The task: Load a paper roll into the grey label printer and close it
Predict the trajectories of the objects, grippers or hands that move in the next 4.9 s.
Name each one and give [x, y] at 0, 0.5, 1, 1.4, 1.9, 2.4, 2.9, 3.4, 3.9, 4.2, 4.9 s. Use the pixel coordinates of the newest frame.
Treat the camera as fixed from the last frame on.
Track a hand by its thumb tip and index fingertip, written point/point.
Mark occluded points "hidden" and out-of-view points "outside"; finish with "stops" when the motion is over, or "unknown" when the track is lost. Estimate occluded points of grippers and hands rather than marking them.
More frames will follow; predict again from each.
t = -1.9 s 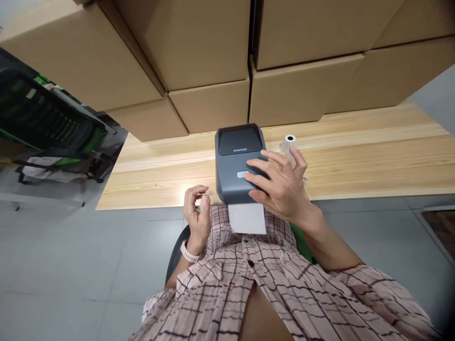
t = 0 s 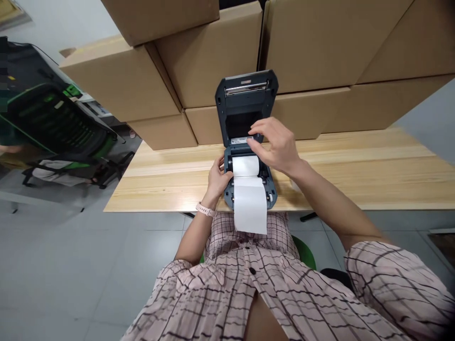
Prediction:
large white paper roll: [245, 167] [244, 167] [294, 145] [272, 149] stops
small white paper roll: [291, 154] [291, 154] [290, 156] [290, 156] [289, 157] [247, 169] [244, 176] [244, 176] [245, 176] stops
left hand: [233, 174]/[228, 153] [231, 176]/[233, 155] [231, 175]/[230, 153] [231, 175]/[230, 153] [231, 175]/[230, 153] [231, 175]/[229, 154] [231, 174]/[228, 153] [233, 173]/[229, 154] [236, 168]/[227, 151] [236, 167]/[228, 152] [248, 196]/[223, 171]
right hand: [251, 134]/[248, 133] [240, 178]/[233, 155] [291, 156]/[279, 126] [269, 155]/[268, 138] [286, 164]/[281, 156] [248, 172]/[236, 164] [244, 190]/[233, 182] [241, 208]/[235, 194] [243, 210]/[233, 196] [243, 210]/[235, 197] [293, 49]/[274, 45]

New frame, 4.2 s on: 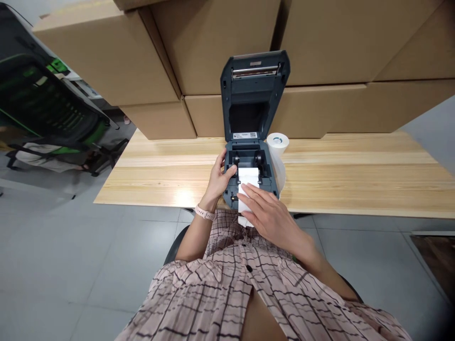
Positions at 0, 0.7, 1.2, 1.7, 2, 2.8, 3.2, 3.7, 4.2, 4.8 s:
grey label printer: [250, 138] [250, 141] [251, 172] [251, 171] [251, 171] [252, 170] [250, 170] [256, 164] [249, 142] [249, 141]
left hand: [237, 165]/[229, 147] [249, 197]/[223, 168] [219, 188]/[208, 166] [244, 192]/[225, 167] [238, 213]/[241, 234] [213, 201]/[218, 207] [241, 211]/[220, 181] [211, 172]/[220, 157] [237, 169]/[230, 150] [232, 169]/[230, 143]
right hand: [243, 210]/[235, 196] [316, 32]/[292, 25] [275, 200]/[251, 188] [270, 200]/[250, 188] [270, 198]/[250, 188] [264, 189]/[249, 182] [254, 194]/[249, 182] [284, 176]/[281, 132] [293, 45]/[307, 21] [244, 173]/[233, 169]

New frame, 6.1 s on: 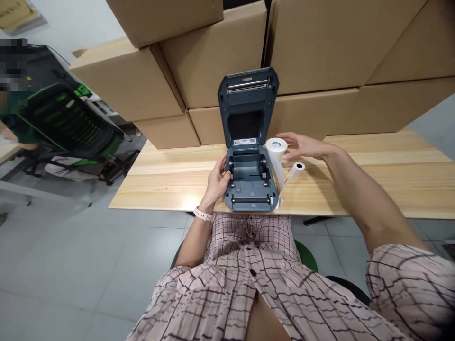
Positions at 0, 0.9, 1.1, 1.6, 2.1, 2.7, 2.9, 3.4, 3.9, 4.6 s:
grey label printer: [248, 145] [249, 144] [249, 144] [249, 144] [248, 144] [248, 144] [248, 144] [248, 147] [250, 173] [249, 173]
large white paper roll: [276, 150] [248, 165] [247, 168] stops
left hand: [233, 171]/[229, 152] [231, 171]/[228, 153] [230, 173]/[228, 152] [231, 172]/[231, 155] [230, 172]/[230, 156] [232, 171]/[230, 158] [239, 183]/[227, 165] [246, 203]/[227, 176] [244, 212]/[219, 178] [238, 189]/[228, 171]
right hand: [282, 160]/[274, 139] [244, 178]/[239, 163] [242, 180]/[240, 166] [243, 194]/[233, 182] [236, 216]/[233, 192] [238, 218]/[232, 195] [241, 224]/[234, 201] [288, 67]/[270, 68] [280, 187]/[256, 165] [270, 198]/[257, 186]

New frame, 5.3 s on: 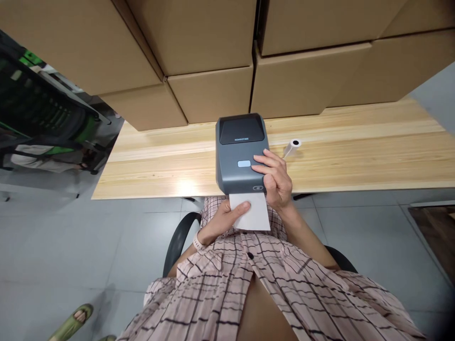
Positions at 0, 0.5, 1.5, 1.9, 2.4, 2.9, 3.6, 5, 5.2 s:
grey label printer: [242, 154] [242, 153] [242, 154] [244, 143] [239, 122] stops
large white paper roll: [240, 149] [240, 149] [240, 149] [240, 149] [240, 149] [239, 147] [284, 123] [274, 123] [274, 123]
small white paper roll: [294, 146] [294, 146] [294, 146] [294, 146] [294, 146] hidden hidden [344, 147] [272, 158]
left hand: [248, 203]/[251, 204] [229, 197]/[228, 218] [222, 189]/[213, 166] [202, 162]/[209, 136] [223, 154]/[216, 139] [220, 155]/[225, 152] [221, 156]/[227, 152] stops
right hand: [267, 176]/[250, 169] [257, 180]/[241, 163] [271, 181]/[272, 156] [283, 152]/[277, 118] [261, 13]/[264, 25] [233, 143]/[231, 135] [281, 131]/[259, 87] [335, 145]/[310, 140] [278, 167]/[252, 156]

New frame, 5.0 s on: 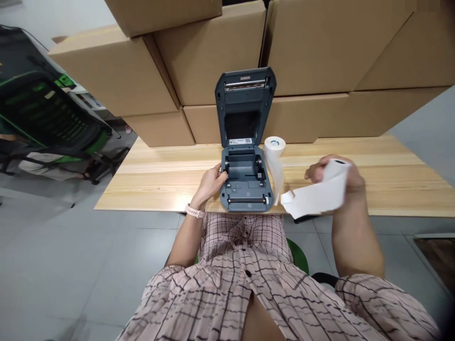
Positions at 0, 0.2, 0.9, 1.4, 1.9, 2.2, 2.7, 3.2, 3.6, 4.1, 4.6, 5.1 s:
grey label printer: [245, 145] [245, 145] [245, 144] [244, 144] [244, 144] [244, 145] [244, 144] [244, 145] [246, 149] [245, 175] stops
small white paper roll: [336, 172] [272, 178] [242, 177] stops
left hand: [225, 173]/[231, 168] [226, 173]/[231, 168] [226, 173]/[230, 168] [228, 171]/[228, 166] [230, 170]/[224, 164] [230, 170]/[225, 165] [232, 172]/[226, 163] [242, 193]/[221, 169] [240, 197]/[215, 169] [238, 181]/[220, 158] [217, 202]/[219, 194] [258, 212]/[256, 226]
right hand: [328, 170]/[306, 164] [278, 187]/[254, 176] [242, 188]/[234, 182] [238, 196]/[235, 189] [236, 197]/[235, 191] [235, 198]/[234, 192] [234, 203]/[233, 196] [285, 97]/[282, 82] [296, 83]/[262, 80] [264, 199]/[248, 186] [266, 196]/[247, 187] [260, 193]/[244, 183]

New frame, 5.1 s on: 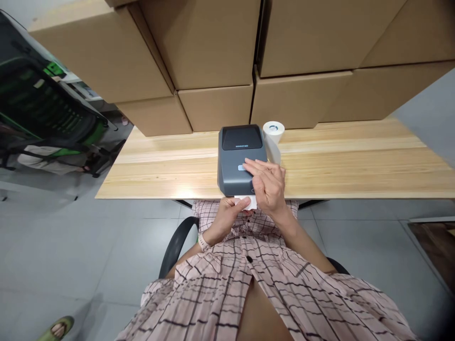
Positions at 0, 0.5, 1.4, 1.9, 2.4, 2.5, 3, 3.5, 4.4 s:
grey label printer: [242, 161] [242, 161] [240, 133] [243, 132] [242, 131] [242, 132] [241, 133] [241, 132] [244, 130]
large white paper roll: [273, 133] [273, 133] [273, 133] [273, 133] [273, 133] [273, 133] [273, 133] [270, 134] [237, 156]
small white paper roll: [241, 164] [241, 164] [241, 164] [240, 163] [301, 155] [317, 164] [293, 165] stops
left hand: [254, 197]/[252, 210] [208, 183]/[213, 178] [228, 157]/[224, 142] [229, 159]/[227, 142] [224, 162]/[226, 139] [224, 162]/[226, 140] [226, 161]/[224, 137] stops
right hand: [256, 178]/[241, 168] [251, 177]/[244, 167] [263, 64]/[271, 31] [235, 161]/[236, 163] [299, 158]/[280, 134] [315, 163]/[305, 140] [300, 155]/[298, 134] [271, 144]/[262, 132] [233, 167]/[232, 154]

